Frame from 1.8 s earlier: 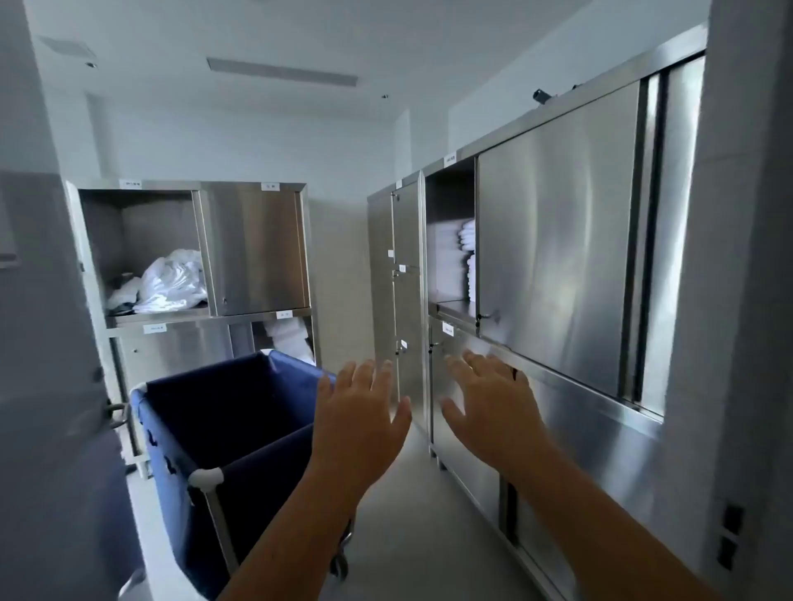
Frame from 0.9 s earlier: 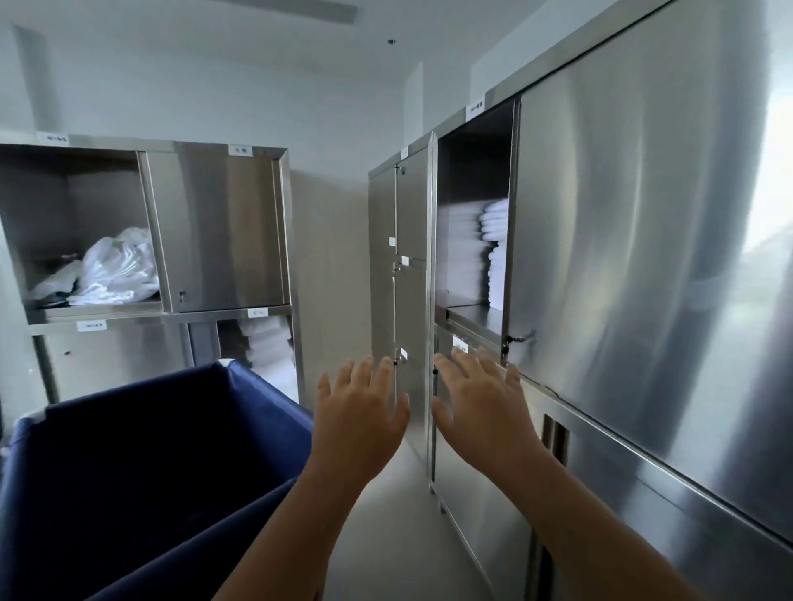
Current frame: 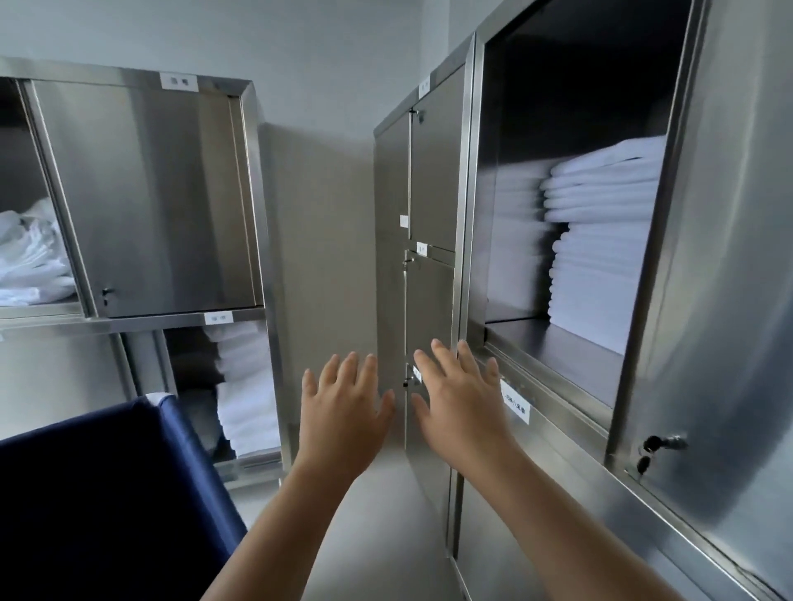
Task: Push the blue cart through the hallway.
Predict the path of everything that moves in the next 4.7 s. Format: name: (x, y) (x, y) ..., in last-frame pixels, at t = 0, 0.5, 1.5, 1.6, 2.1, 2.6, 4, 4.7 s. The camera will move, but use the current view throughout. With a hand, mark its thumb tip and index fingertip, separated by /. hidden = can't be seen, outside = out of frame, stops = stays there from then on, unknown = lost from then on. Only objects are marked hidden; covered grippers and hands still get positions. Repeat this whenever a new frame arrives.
left hand: (389, 388)/(371, 352) (363, 334)/(348, 315) (264, 319)/(248, 309) (256, 320)/(239, 311) (195, 329)/(177, 324) (123, 340)/(101, 337) outside (46, 444)/(50, 450)
right hand: (413, 388)/(417, 340) (380, 337)/(377, 311) (280, 323)/(272, 310) (269, 320)/(260, 308) (205, 325)/(194, 314) (133, 336)/(116, 328) outside (10, 451)/outside

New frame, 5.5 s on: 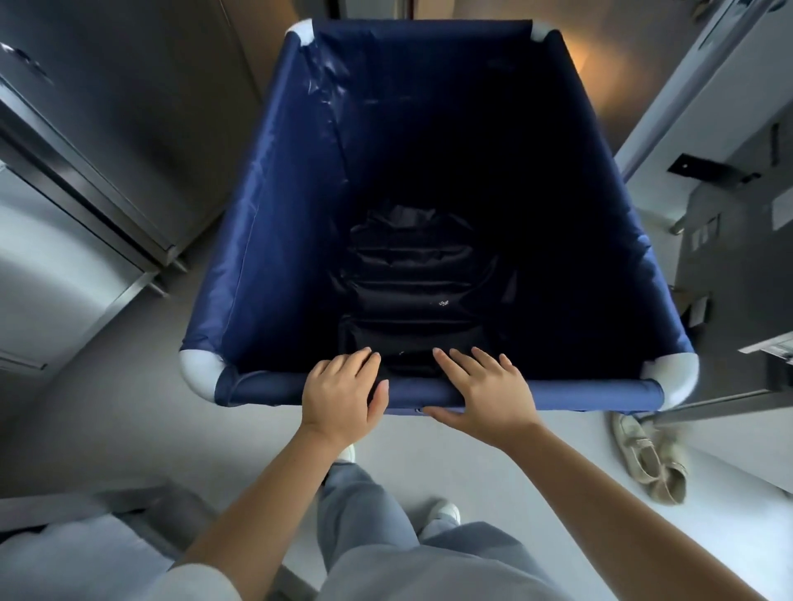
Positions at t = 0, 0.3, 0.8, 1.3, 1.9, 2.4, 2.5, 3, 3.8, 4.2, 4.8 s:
left hand: (379, 376)/(371, 364) (372, 360)/(366, 344) (342, 300)/(345, 282) (305, 229)/(314, 221) (301, 150)/(310, 150) (314, 103)/(322, 105) (315, 95)/(324, 98) (329, 51)/(339, 56) outside outside outside
right hand: (428, 416)/(442, 358) (416, 396)/(432, 339) (378, 329)/(397, 279) (350, 265)/(373, 225) (356, 194)/(379, 163) (362, 142)/(383, 115) (363, 135)/(383, 108) (369, 94)/(393, 70) (418, 24)/(439, 9) outside outside

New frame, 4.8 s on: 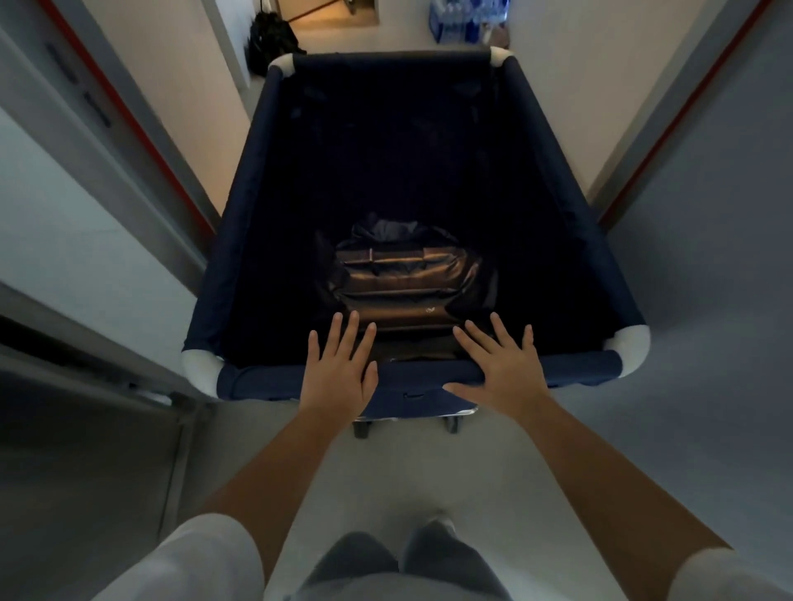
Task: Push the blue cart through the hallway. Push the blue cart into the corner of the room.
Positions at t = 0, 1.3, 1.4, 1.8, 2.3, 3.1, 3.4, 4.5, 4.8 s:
left hand: (369, 364)/(367, 325) (338, 127)/(340, 121) (338, 115)/(341, 110) (341, 78)/(345, 78) (356, 57)/(359, 59) (316, 60)/(323, 60) (300, 45)/(309, 46) outside/(341, 1) outside
right hand: (445, 385)/(457, 331) (382, 142)/(397, 125) (381, 133)/(396, 114) (379, 96)/(393, 78) (389, 66)/(405, 61) (345, 73)/(369, 67) (325, 62)/(353, 61) (351, 6)/(377, 13) outside/(372, 2)

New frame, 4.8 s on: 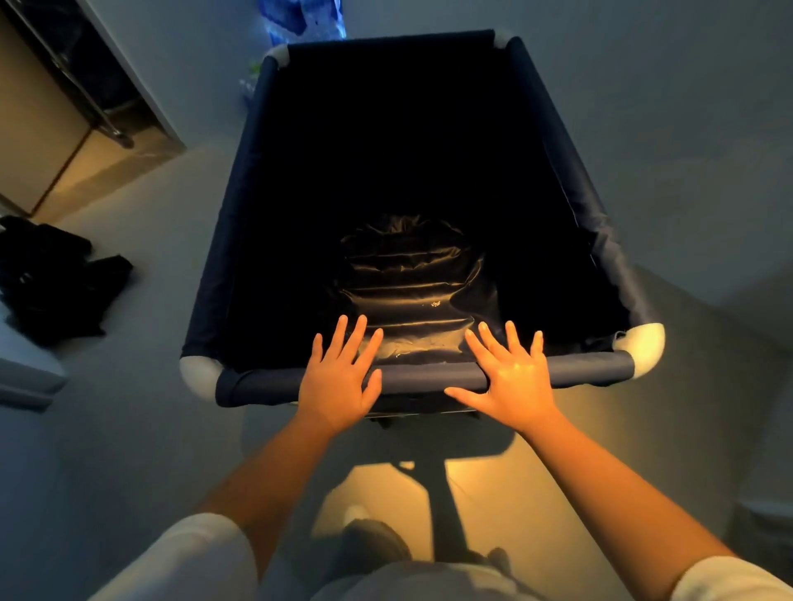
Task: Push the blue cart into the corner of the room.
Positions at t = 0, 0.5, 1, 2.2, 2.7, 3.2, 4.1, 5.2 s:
left hand: (376, 369)/(374, 342) (326, 262)/(328, 239) (362, 177)/(360, 157) (512, 103)/(487, 89) (593, 111)/(553, 106) (697, 117)/(649, 115) outside/(760, 144) outside
right hand: (443, 387)/(472, 344) (382, 275)/(416, 257) (405, 189)/(432, 167) (549, 104)/(545, 91) (622, 112)/(606, 97) (717, 117)/(687, 100) outside/(782, 115) outside

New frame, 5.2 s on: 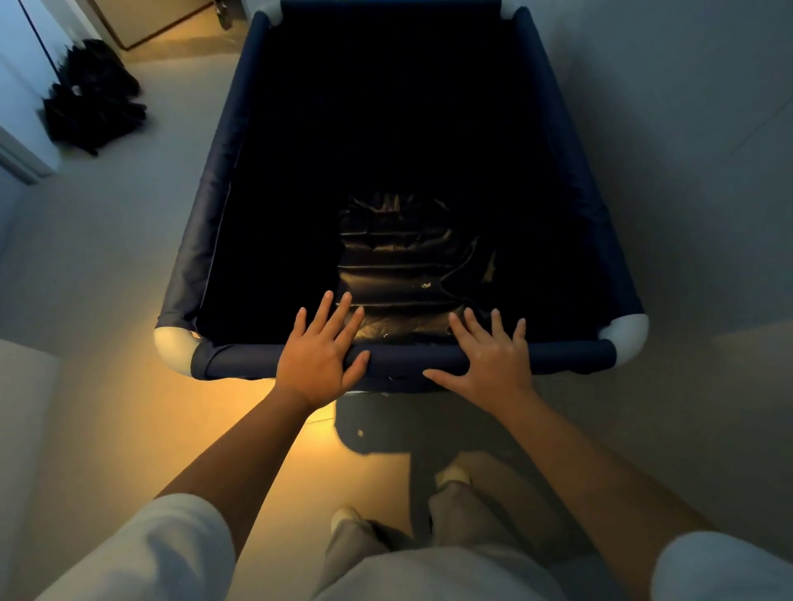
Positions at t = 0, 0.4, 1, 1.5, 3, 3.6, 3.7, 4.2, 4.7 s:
left hand: (372, 346)/(357, 315) (301, 333)/(301, 300) (247, 252)/(261, 222) (263, 206)/(275, 179) (431, 230)/(420, 204) (492, 234)/(476, 216) (503, 237)/(480, 222) (521, 296)/(497, 277) (508, 356)/(483, 330)
right hand: (427, 374)/(458, 322) (357, 364)/(397, 316) (296, 294)/(344, 260) (304, 244)/(350, 223) (477, 250)/(499, 215) (549, 241)/(548, 213) (551, 250)/(552, 216) (572, 314)/(579, 278) (566, 374)/(579, 330)

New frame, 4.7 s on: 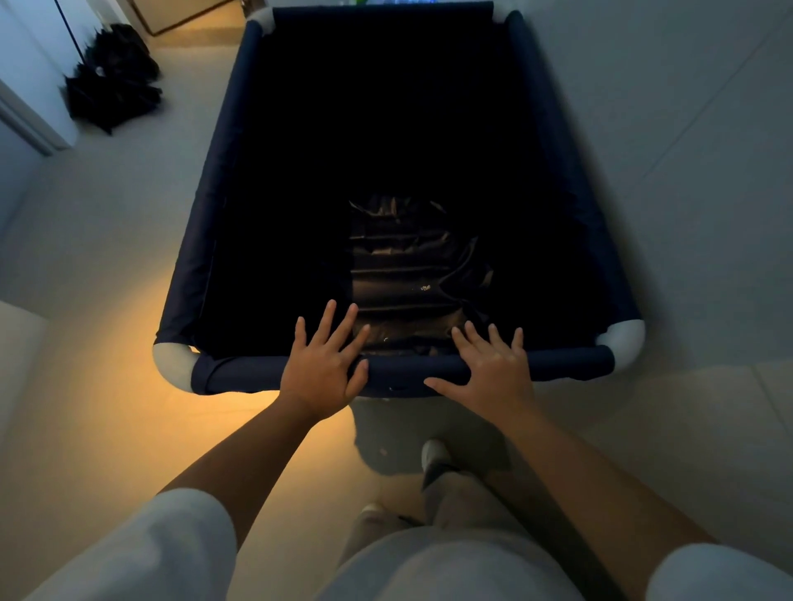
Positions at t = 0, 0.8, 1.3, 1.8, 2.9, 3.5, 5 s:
left hand: (367, 358)/(361, 332) (400, 391)/(397, 353) (404, 395)/(392, 353) (404, 394)/(392, 348) (373, 388)/(363, 344) (363, 364)/(354, 323) (354, 357)/(357, 314)
right hand: (427, 383)/(460, 342) (462, 411)/(493, 365) (463, 419)/(494, 364) (464, 415)/(490, 365) (446, 394)/(458, 343) (434, 368)/(447, 326) (429, 364)/(450, 332)

